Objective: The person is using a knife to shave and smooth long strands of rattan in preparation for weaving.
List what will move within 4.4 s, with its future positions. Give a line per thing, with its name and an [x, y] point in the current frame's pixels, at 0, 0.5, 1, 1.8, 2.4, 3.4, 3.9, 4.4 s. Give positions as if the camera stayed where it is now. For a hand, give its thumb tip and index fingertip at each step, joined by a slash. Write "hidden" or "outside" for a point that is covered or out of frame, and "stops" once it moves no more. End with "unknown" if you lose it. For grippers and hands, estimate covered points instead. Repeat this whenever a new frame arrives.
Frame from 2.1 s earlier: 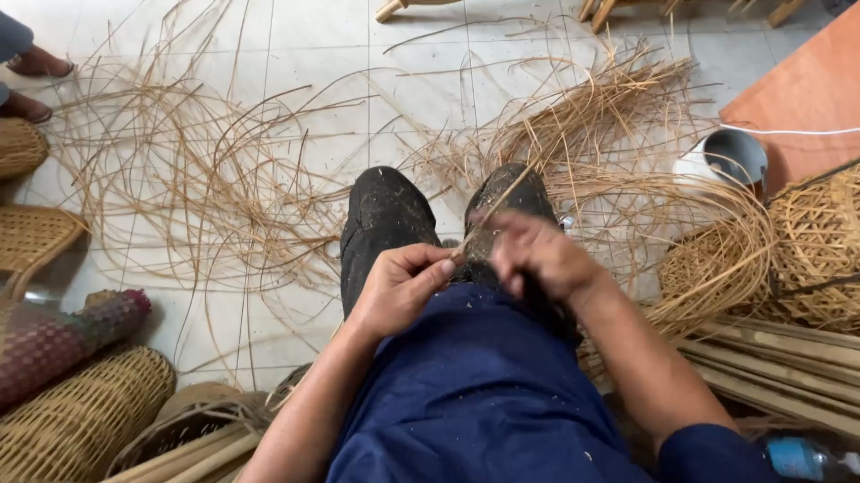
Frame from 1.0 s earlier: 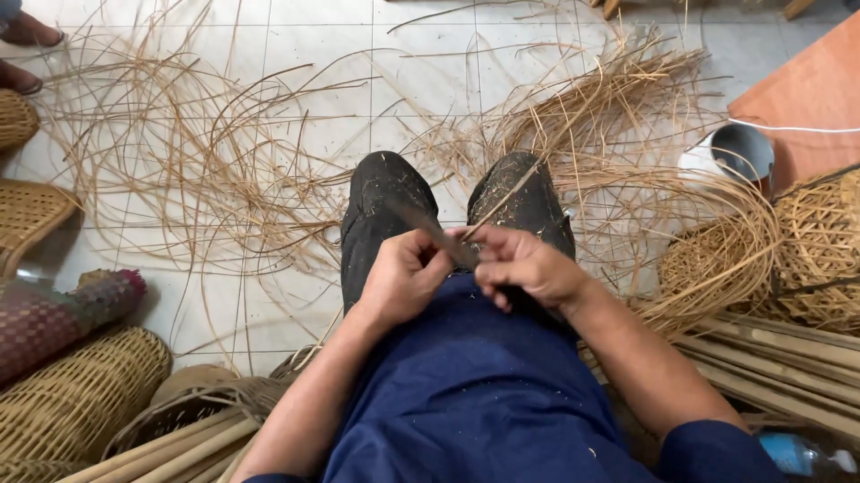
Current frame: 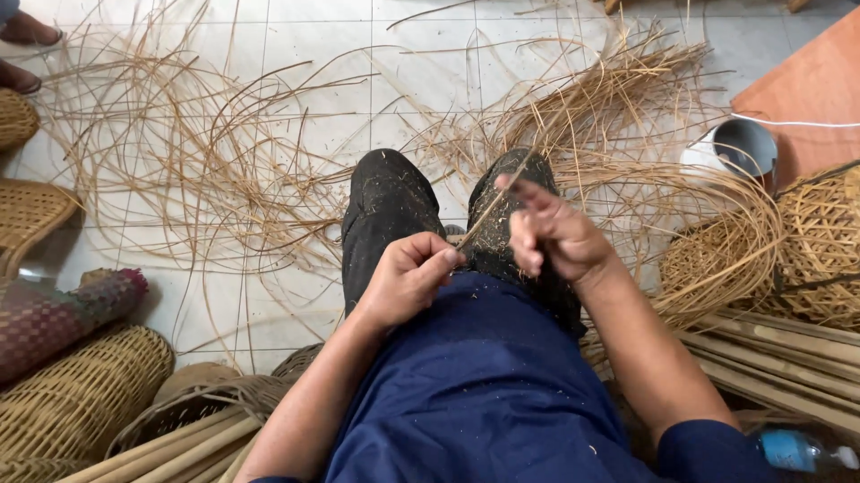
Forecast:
knife with dark blade: [527, 212] [491, 231] [461, 267] [512, 190] [456, 230] [461, 228] [482, 222] [521, 212]
long rattan strand: [480, 221] [476, 227] [479, 236] [469, 238] [473, 215] [479, 221] [450, 231] [460, 234]
left hand: [452, 254]/[452, 269] [452, 256]/[452, 271] [453, 263]/[449, 281] [438, 273]/[439, 281] [472, 243]/[475, 252] [454, 249]/[464, 245] [425, 259]/[428, 260] [438, 261]/[438, 260]
right hand: [525, 221]/[503, 170] [510, 251]/[475, 207] [485, 287]/[453, 242] [527, 216]/[513, 171] [478, 255]/[462, 208] [483, 253]/[463, 220] [494, 234]/[470, 205] [521, 221]/[487, 183]

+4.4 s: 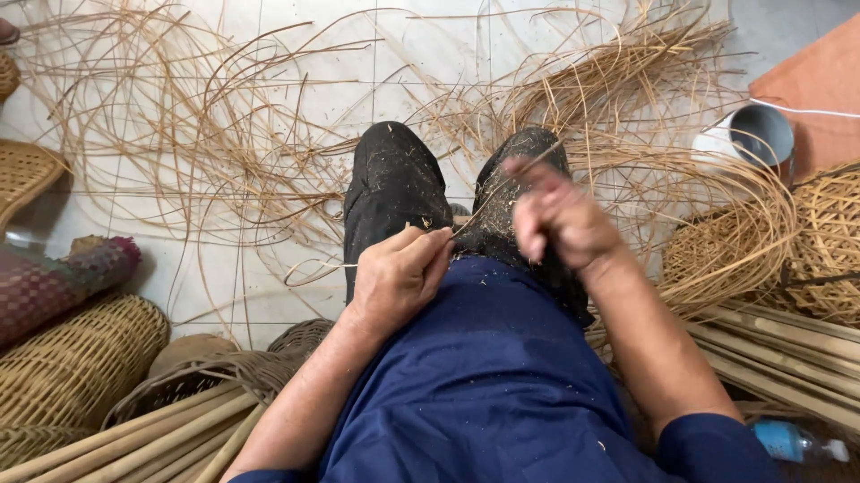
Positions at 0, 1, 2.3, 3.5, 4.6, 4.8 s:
knife with dark blade: [535, 196] [538, 187] [470, 239] [453, 249] [558, 174] [469, 231]
long rattan strand: [472, 217] [473, 216] [489, 227] [476, 222] stops
left hand: [448, 244]/[447, 243] [443, 250]/[451, 255] [453, 257]/[461, 265] [445, 250]/[452, 252] stops
right hand: [535, 206]/[502, 164] [529, 193]/[512, 141] [505, 257]/[475, 219] [482, 267]/[452, 225] [559, 190]/[536, 142] [498, 251]/[465, 210]

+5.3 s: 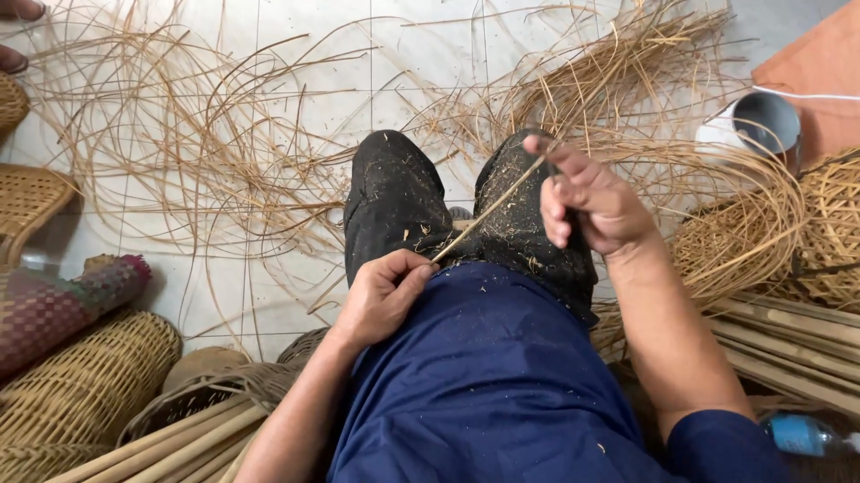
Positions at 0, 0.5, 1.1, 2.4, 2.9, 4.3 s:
knife with dark blade: [552, 169] [484, 224] [474, 228] [511, 210] [532, 190] [454, 244]
long rattan strand: [466, 231] [454, 238] [466, 236] [481, 232] [475, 228] [484, 226]
left hand: [428, 272]/[435, 275] [416, 269]/[420, 261] [443, 257]/[448, 251] [445, 268]/[454, 276] [438, 266]/[448, 275] [438, 261]/[448, 266]
right hand: [557, 184]/[532, 139] [505, 245]/[481, 209] [497, 249]/[472, 213] [523, 226]/[484, 182] [533, 200]/[499, 164] [478, 265]/[451, 230]

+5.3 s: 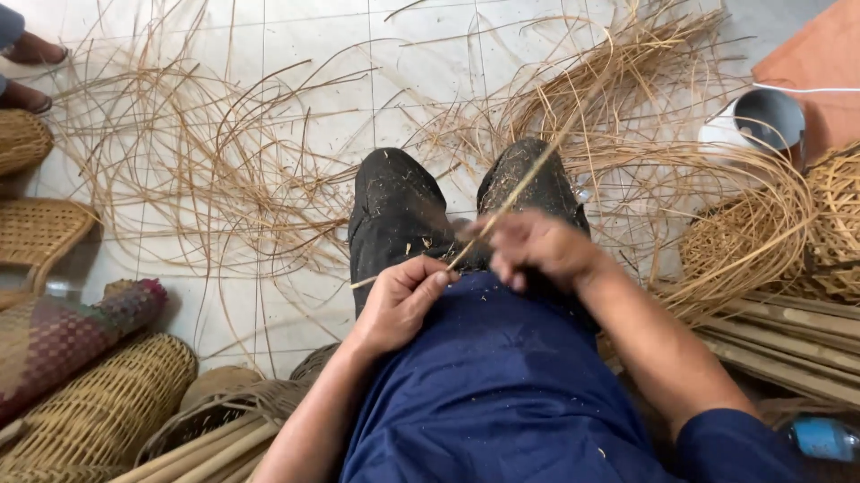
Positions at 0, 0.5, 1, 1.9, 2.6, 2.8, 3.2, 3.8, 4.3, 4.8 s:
knife with dark blade: [472, 233] [487, 220] [529, 184] [459, 240] [449, 251] [450, 250] [447, 244] [451, 242] [464, 238] [492, 207]
left hand: [444, 277]/[456, 283] [453, 256]/[459, 238] [443, 263]/[445, 263] [460, 265]/[457, 270] [460, 278]/[454, 296] [456, 268]/[467, 275] [455, 259]/[459, 275] [456, 262]/[457, 263] [450, 260]/[460, 250] [449, 254]/[466, 262]
right hand: [500, 245]/[473, 225] [504, 239]/[481, 206] [535, 206]/[508, 170] [481, 254]/[457, 215] [475, 263]/[452, 225] [475, 264]/[452, 222] [470, 261]/[454, 221] [471, 259]/[455, 214] [488, 255]/[459, 222] [504, 226]/[477, 179]

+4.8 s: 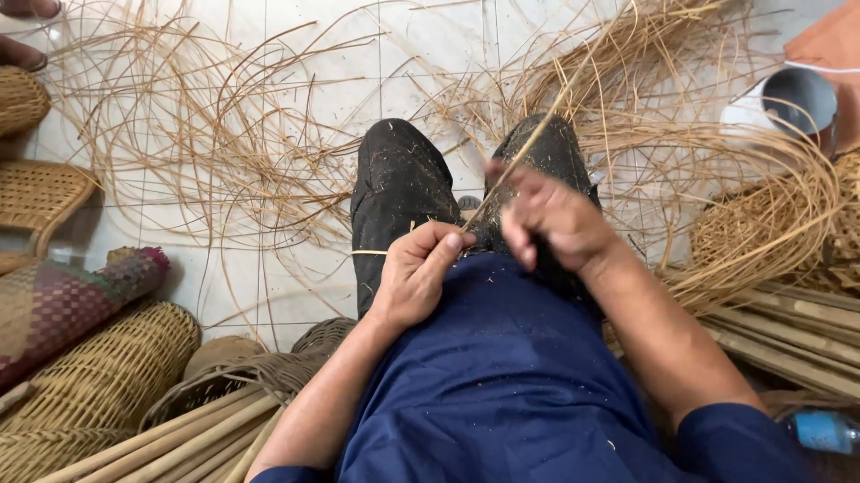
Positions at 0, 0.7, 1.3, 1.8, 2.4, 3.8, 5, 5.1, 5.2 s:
knife with dark blade: [500, 190] [473, 217] [516, 178] [451, 242] [511, 195] [583, 144] [462, 230] [530, 181] [484, 221]
long rattan strand: [484, 205] [481, 204] [475, 208] [474, 216] [480, 210] [462, 224] [490, 220] [478, 218] [479, 216]
left hand: [454, 238]/[471, 247] [454, 233]/[472, 242] [456, 236]/[460, 237] [455, 224]/[474, 241] [452, 243]/[467, 244] [414, 253]/[424, 247] [457, 250]/[458, 249] stops
right hand: [511, 211]/[485, 161] [498, 222]/[469, 196] [516, 187]/[498, 157] [480, 258]/[448, 219] [516, 211]/[490, 169] [589, 167]/[565, 130] [491, 247]/[464, 212] [528, 183]/[507, 142] [503, 221]/[477, 192]

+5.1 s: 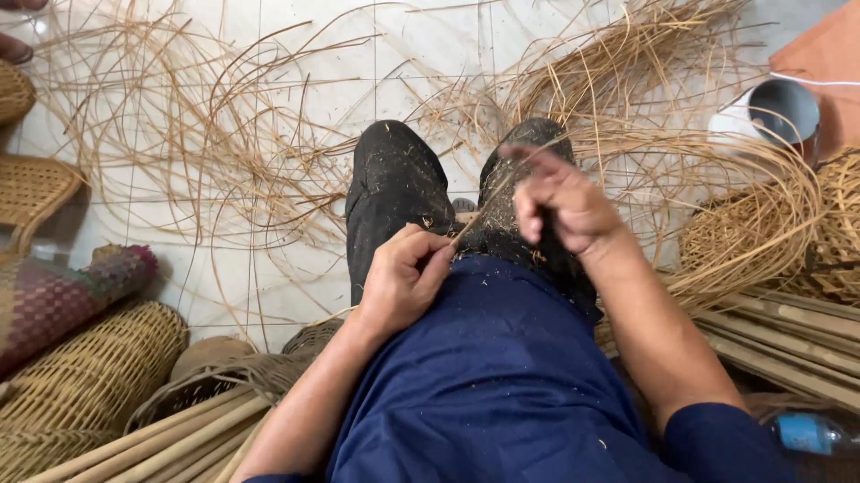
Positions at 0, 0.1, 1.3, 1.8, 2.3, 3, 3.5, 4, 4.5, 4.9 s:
knife with dark blade: [528, 181] [482, 220] [568, 159] [492, 219] [519, 188] [512, 196] [466, 243] [543, 189] [560, 181] [472, 227]
right hand: [527, 183]/[506, 142] [501, 220]/[475, 191] [570, 167]/[546, 121] [505, 234]/[479, 196] [530, 206]/[516, 160] [528, 212]/[509, 179] [492, 255]/[465, 219] [539, 188]/[519, 176] [560, 188]/[539, 151] [496, 242]/[475, 206]

